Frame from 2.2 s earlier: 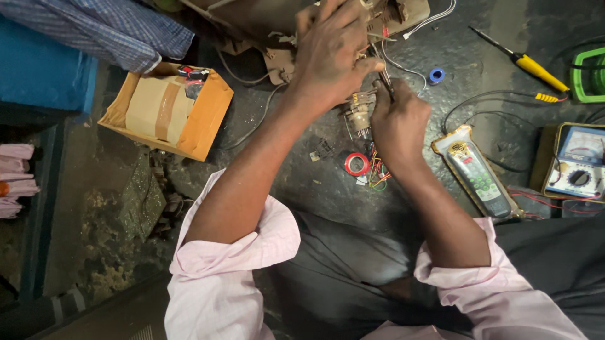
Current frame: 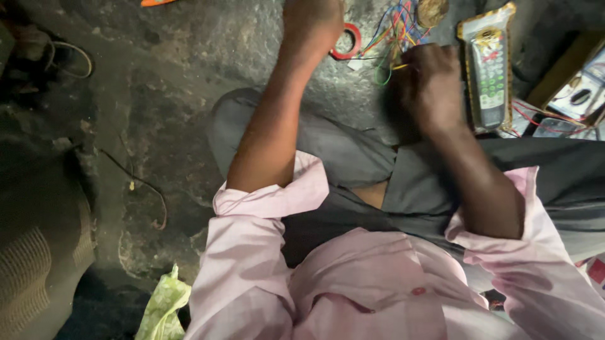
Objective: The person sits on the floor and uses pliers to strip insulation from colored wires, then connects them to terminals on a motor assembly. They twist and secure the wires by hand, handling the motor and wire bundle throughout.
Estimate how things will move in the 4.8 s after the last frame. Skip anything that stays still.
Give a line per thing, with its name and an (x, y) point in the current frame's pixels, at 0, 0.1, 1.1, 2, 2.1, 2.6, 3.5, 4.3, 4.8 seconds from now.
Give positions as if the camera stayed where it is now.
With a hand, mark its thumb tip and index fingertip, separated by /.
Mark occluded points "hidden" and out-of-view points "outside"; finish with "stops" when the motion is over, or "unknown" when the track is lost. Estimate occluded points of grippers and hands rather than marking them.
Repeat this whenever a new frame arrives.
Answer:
multicolored wire bundle with white connector: (395, 40) (400, 42) (415, 34) (386, 117) (386, 116) (341, 110) (328, 143) (334, 148) (336, 140)
red and black wires with white plug: hidden (419, 68) (452, 70) hidden hidden hidden (436, 62) stops
right hand: (412, 70)/(412, 63) (431, 64)/(432, 60) (528, 78)/(558, 54) (429, 112)/(435, 97) (440, 107)/(442, 91) (490, 94)/(489, 77) (409, 116)/(411, 100) (398, 108)/(405, 85) (413, 134)/(404, 119)

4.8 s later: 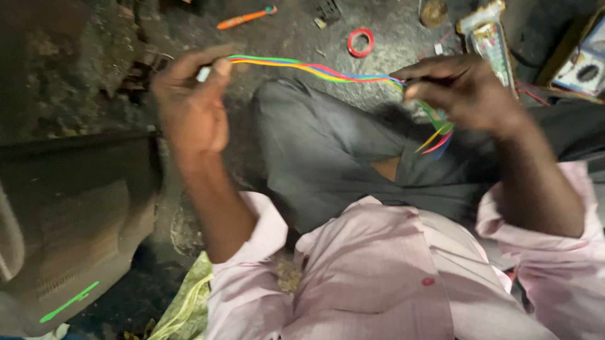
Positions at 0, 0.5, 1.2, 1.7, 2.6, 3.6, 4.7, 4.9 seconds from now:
multicolored wire bundle with white connector: (336, 75) (351, 55) (341, 46) (369, 72) hidden (308, 75) (333, 84) (335, 84)
metal wire-stripping pliers: (426, 104) (426, 104) (426, 104) (426, 104) (426, 104) (426, 104) (372, 97) (375, 97)
left hand: (231, 63)/(226, 48) (237, 37)/(232, 25) (278, 49)/(276, 37) (281, 55)/(283, 42) (406, 34)/outside (376, 38)/(373, 46) (390, 39)/(391, 39) (395, 43)/(398, 40)
right hand: (410, 93)/(403, 84) (455, 73)/(439, 73) (422, 67)/(440, 35) (422, 89)/(409, 74) outside (458, 34)/(477, 32) (381, 107)/(377, 81) (383, 104)/(378, 74)

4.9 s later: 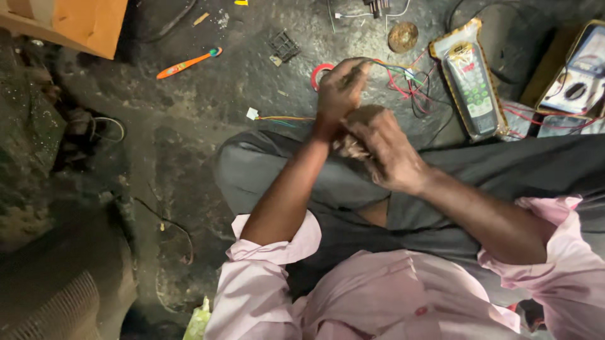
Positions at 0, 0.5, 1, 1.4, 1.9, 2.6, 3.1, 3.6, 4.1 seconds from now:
multicolored wire bundle with white connector: (304, 118) (295, 116) (343, 117) (346, 106) (351, 107) (354, 111) stops
metal wire-stripping pliers: (352, 144) (394, 80) (387, 96) (429, 68) (386, 82) (386, 84) (383, 85) stops
left hand: (364, 67)/(367, 61) (368, 75)/(373, 69) (374, 90)/(383, 90) (352, 62)/(357, 60) (364, 64)/(367, 63) stops
right hand: (362, 150)/(352, 126) (406, 97)/(400, 69) (403, 98)/(397, 71) (410, 80)/(424, 68) (385, 98)/(392, 79) (382, 98)/(389, 90) (380, 101)/(390, 99) (378, 102)/(386, 97) (377, 103)/(385, 98)

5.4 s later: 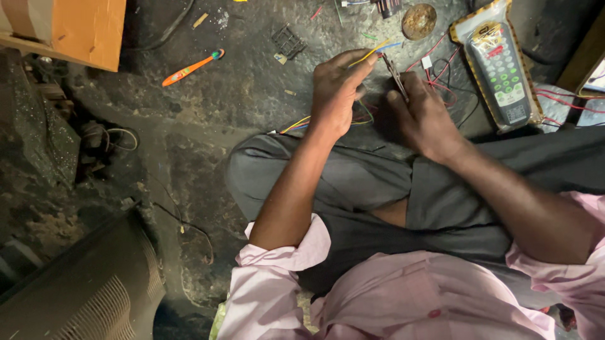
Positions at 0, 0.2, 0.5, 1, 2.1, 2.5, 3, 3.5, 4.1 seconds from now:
metal wire-stripping pliers: (394, 76) (395, 77) (397, 77) (396, 77) (399, 74) (400, 75) (400, 74) (419, 62) (444, 54)
left hand: (372, 60)/(374, 56) (372, 61)/(374, 57) (374, 62)/(376, 58) (375, 61)/(376, 59) (377, 59)/(379, 55) (377, 60)/(380, 55) (377, 60)/(379, 57) (374, 54)/(377, 48) (393, 71)/(394, 72)
right hand: (392, 95)/(398, 83) (393, 96)/(399, 81) (392, 94)/(400, 85) (393, 94)/(405, 89) (395, 92)/(405, 79) (395, 91)/(407, 83) (395, 91)/(407, 85) (408, 79)/(416, 68) (415, 71)/(429, 63)

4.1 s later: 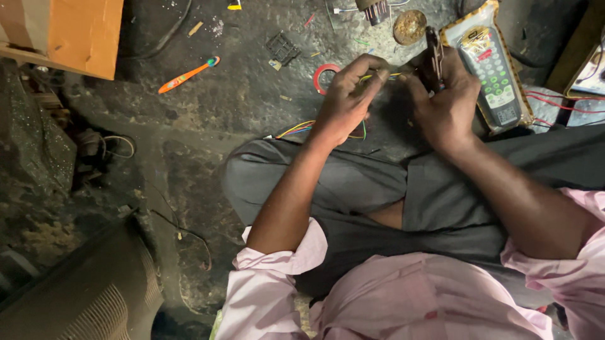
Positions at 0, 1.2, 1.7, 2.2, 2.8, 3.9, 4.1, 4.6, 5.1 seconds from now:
multicolored wire bundle with white connector: (360, 126) (357, 117) (360, 119) (357, 118) (351, 117) (366, 103) stops
metal wire-stripping pliers: (435, 59) (401, 70) (398, 72) (395, 72) hidden (401, 67) (396, 68) stops
left hand: (385, 76)/(387, 76) (372, 62)/(374, 53) (375, 64)/(376, 56) (374, 64)/(373, 60) (357, 60)/(358, 56) (361, 57)/(369, 57) (364, 59)/(373, 55) (368, 61)/(376, 54) (369, 60)/(377, 58)
right hand: (408, 75)/(421, 67) (417, 87)/(419, 57) (421, 88)/(420, 69) (416, 92)/(418, 78) (493, 23)/(495, 23) (410, 88)/(416, 58) (407, 89)/(411, 61) (409, 88)/(415, 65) (414, 88)/(419, 73)

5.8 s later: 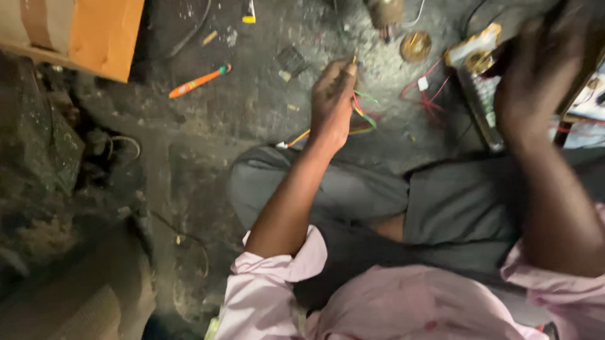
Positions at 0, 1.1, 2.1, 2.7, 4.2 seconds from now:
multicolored wire bundle with white connector: (363, 113) (365, 115) (370, 118) (369, 118) (369, 124)
metal wire-stripping pliers: hidden (457, 54) (446, 62) (411, 85) (398, 86)
left hand: (353, 69)/(359, 71) (367, 77)/(369, 67) (380, 83)/(383, 78) (373, 77)/(378, 67) (397, 92)/(383, 83)
right hand: (513, 39)/(515, 41) (424, 82)/(441, 76) (408, 91)/(423, 79) (414, 99)/(418, 70) (412, 104)/(416, 88)

